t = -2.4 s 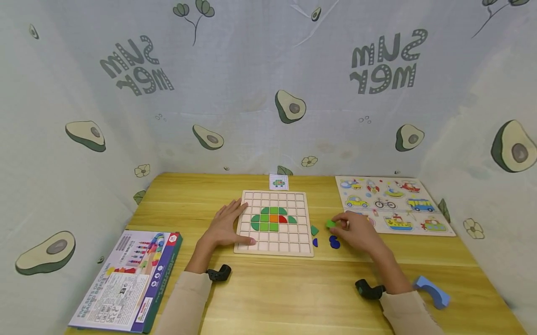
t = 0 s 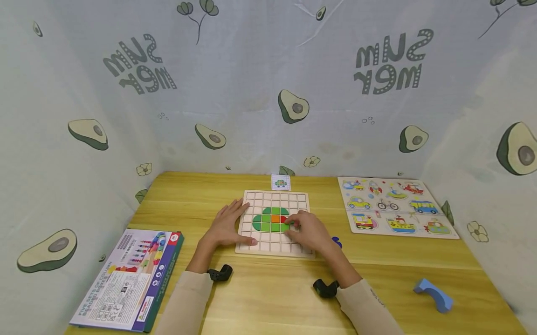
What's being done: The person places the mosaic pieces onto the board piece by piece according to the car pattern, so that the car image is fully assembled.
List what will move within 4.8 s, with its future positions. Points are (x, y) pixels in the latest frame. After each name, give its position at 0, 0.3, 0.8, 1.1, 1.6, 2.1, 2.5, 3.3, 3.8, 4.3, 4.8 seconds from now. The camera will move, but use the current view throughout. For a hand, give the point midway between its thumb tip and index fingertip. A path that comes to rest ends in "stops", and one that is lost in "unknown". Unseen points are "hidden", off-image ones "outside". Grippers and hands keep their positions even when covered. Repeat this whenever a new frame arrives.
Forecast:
dark green quarter-circle mosaic tile: hidden hidden hidden (315, 231) (319, 230) (319, 229) (319, 230) (315, 226) (302, 226) (296, 227) (294, 227)
right hand: (295, 231) (301, 229) (321, 229) (328, 231) (333, 232) (333, 231) (329, 233) (326, 229) (313, 229) (305, 230) (305, 230)

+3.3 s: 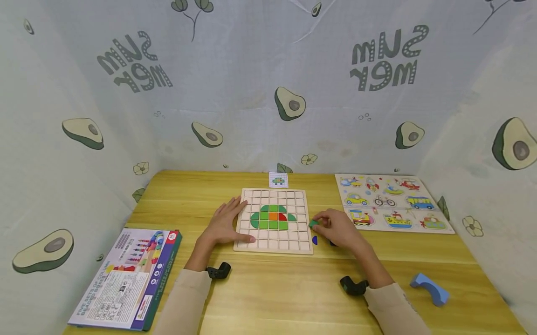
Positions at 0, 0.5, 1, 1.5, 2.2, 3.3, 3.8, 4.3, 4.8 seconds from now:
dark green quarter-circle mosaic tile: (313, 223) (300, 223) (293, 225) stops
blue semicircle mosaic tile: (315, 240) (315, 240) (315, 240) (315, 240) (315, 240) (316, 240) (316, 239) (309, 232) (290, 228)
right hand: (323, 226) (310, 226) (303, 227) (303, 227) (310, 228) (327, 241) (328, 242) (321, 236) (301, 232)

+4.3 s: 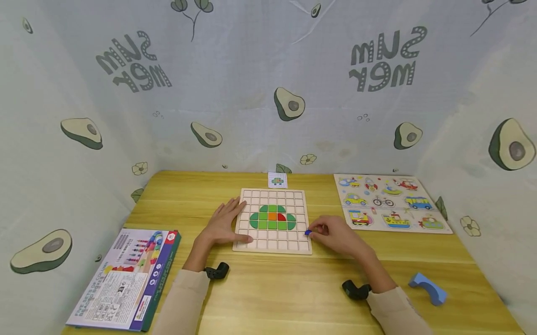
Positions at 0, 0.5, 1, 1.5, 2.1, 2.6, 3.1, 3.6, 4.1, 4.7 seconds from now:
blue semicircle mosaic tile: (308, 232) (289, 228) (271, 228) (262, 232) stops
blue semicircle mosaic tile: hidden hidden (331, 235) (331, 235) (331, 235) (331, 235) (331, 236) (331, 236) (323, 232) (317, 228)
right hand: (320, 236) (300, 232) (283, 233) (272, 234) (272, 234) (286, 230) (317, 228) (339, 231) (336, 232) (329, 231)

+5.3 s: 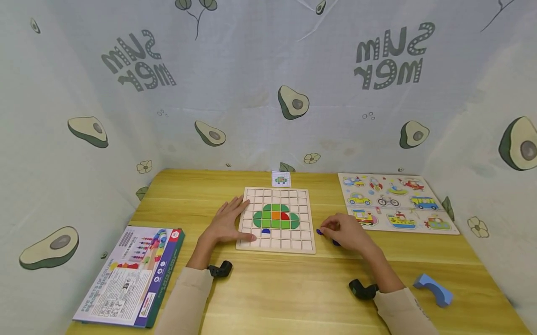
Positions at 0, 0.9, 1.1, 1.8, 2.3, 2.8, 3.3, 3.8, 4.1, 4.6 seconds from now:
blue semicircle mosaic tile: (319, 231) (306, 223) (299, 225) (274, 230) (267, 233) stops
right hand: (331, 232) (317, 228) (311, 229) (284, 235) (276, 238) (275, 237) (282, 235) (310, 230) (328, 229) (346, 236)

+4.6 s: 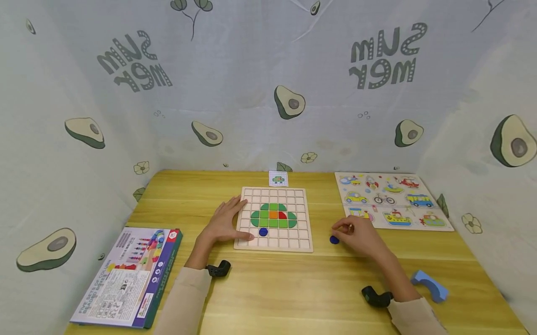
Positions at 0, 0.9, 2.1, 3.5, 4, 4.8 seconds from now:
blue semicircle mosaic tile: (333, 238) (324, 231) (300, 223) (282, 230) stops
right hand: (343, 234) (335, 233) (311, 228) (294, 233) (305, 230) (339, 232)

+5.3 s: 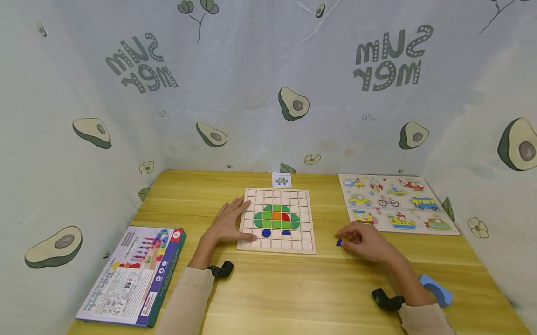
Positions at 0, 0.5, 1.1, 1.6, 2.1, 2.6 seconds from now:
blue semicircle mosaic tile: (339, 242) (335, 239) (332, 236) (316, 230) (291, 231) (286, 235)
right hand: (350, 242) (345, 242) (342, 241) (326, 235) (302, 235) (295, 239)

